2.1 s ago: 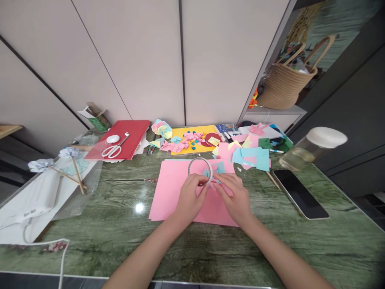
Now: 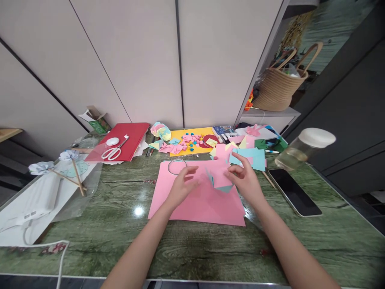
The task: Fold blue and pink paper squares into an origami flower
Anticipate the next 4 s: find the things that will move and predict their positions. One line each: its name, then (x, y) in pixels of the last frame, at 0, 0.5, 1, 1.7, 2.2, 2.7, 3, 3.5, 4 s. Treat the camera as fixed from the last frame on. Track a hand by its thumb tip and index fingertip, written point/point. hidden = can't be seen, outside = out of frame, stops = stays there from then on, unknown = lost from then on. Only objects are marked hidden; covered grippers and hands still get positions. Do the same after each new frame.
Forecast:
blue and pink origami flower: (220, 176) (215, 182) (207, 182) (205, 190) (212, 179) (199, 177) (196, 176) (200, 178) (204, 182)
left hand: (199, 181)/(199, 169) (207, 188)/(200, 169) (200, 179)/(199, 177) (205, 184)/(208, 180) (208, 185)/(204, 188) (205, 183)/(203, 182) (202, 181)/(199, 182) (202, 181)/(201, 179) (206, 184)/(207, 179)
right hand: (226, 172)/(232, 154) (222, 176)/(227, 157) (214, 184)/(225, 161) (215, 184)/(221, 162) (223, 184)/(221, 183) (220, 190)/(217, 188) (207, 195)/(203, 190) (216, 184)/(227, 166) (218, 183)/(230, 168)

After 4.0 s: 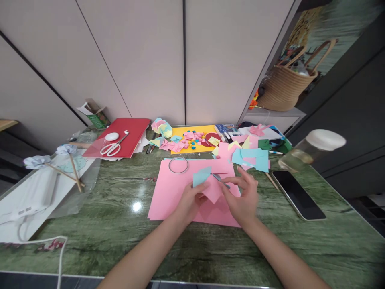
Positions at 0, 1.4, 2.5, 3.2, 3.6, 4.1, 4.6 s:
blue and pink origami flower: (209, 183) (204, 181) (201, 179) (199, 181) (201, 183) (200, 178) (210, 183)
left hand: (210, 185)/(211, 179) (207, 182)/(205, 180) (206, 183)/(202, 179) (201, 184)/(194, 179) unknown
right hand: (222, 183)/(235, 169) (219, 184)/(212, 180) (219, 189)/(207, 181) (217, 189)/(206, 181) (219, 186)/(209, 180) (214, 188)/(215, 191) (214, 182)/(210, 179)

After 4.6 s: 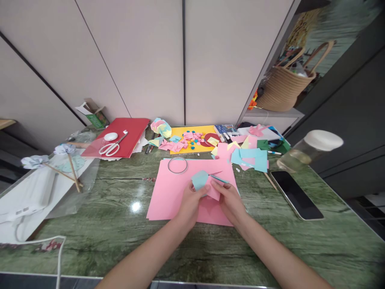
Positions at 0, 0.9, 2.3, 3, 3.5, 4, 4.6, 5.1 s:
blue and pink origami flower: (209, 183) (207, 181) (207, 172) (209, 175) stops
left hand: (209, 186)/(206, 178) (209, 185)/(207, 177) (205, 186)/(208, 180) (204, 185)/(207, 181) (203, 183)/(207, 181) stops

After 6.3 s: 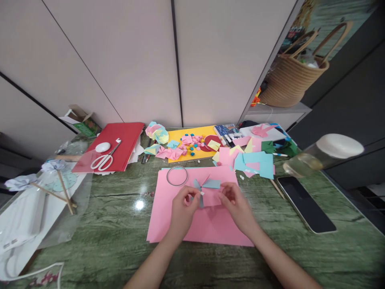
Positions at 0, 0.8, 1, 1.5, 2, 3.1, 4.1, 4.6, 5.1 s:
left hand: (199, 195)/(200, 197) (216, 213)/(219, 214) (219, 219)/(221, 224) (215, 214)/(217, 220) (204, 194)/(209, 193) (203, 196)/(204, 192) (207, 198)/(209, 196) (205, 196)/(209, 196) (202, 194)/(202, 189)
right hand: (221, 194)/(222, 190) (255, 176)/(256, 167) (252, 174)/(257, 161) (224, 191)/(221, 190) (227, 201)/(219, 198) (218, 198)/(217, 181) (219, 197)/(220, 187) (218, 197)/(219, 187) (214, 198)/(217, 197)

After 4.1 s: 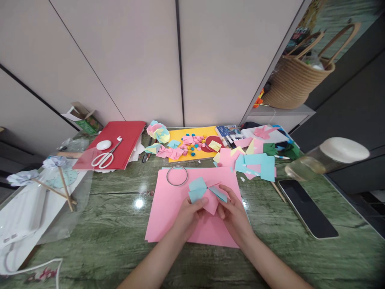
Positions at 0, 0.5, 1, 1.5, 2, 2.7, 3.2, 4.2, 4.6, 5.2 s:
left hand: (207, 199)/(209, 197) (205, 197)/(209, 197) (202, 195)/(202, 190) (200, 195)/(186, 180) (203, 197)/(201, 188) (204, 200)/(201, 190) (203, 197)/(200, 188) (204, 197)/(205, 187) (205, 199)/(203, 189) (205, 199)/(202, 191)
right hand: (219, 198)/(220, 188) (218, 198)/(219, 188) (214, 199)/(217, 199) (219, 202)/(215, 198) (218, 203)/(215, 203) (217, 206)/(213, 204) (219, 204)/(214, 201) (220, 205)/(214, 203) (218, 203)/(214, 202) (218, 205)/(211, 204)

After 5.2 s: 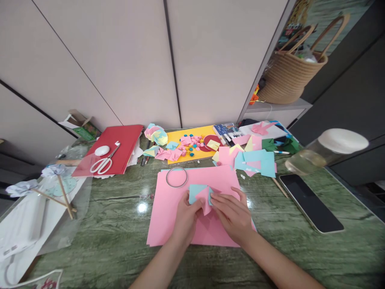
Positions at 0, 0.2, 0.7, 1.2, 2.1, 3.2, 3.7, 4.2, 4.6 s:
blue and pink origami flower: (202, 197) (202, 197) (202, 195) (203, 187) (205, 190) (210, 192) (208, 195) (210, 197) (212, 197)
left hand: (205, 199)/(201, 191) (205, 198)/(202, 191) (203, 197)/(202, 188) (205, 198)/(200, 185) (202, 197)/(198, 187) (208, 199)/(206, 186) (206, 196)/(210, 191) (210, 201)/(214, 196) (211, 202)/(217, 198)
right hand: (218, 205)/(210, 203) (217, 205)/(209, 204) (216, 204)/(209, 203) (216, 207)/(205, 202) (215, 198)/(211, 198) stops

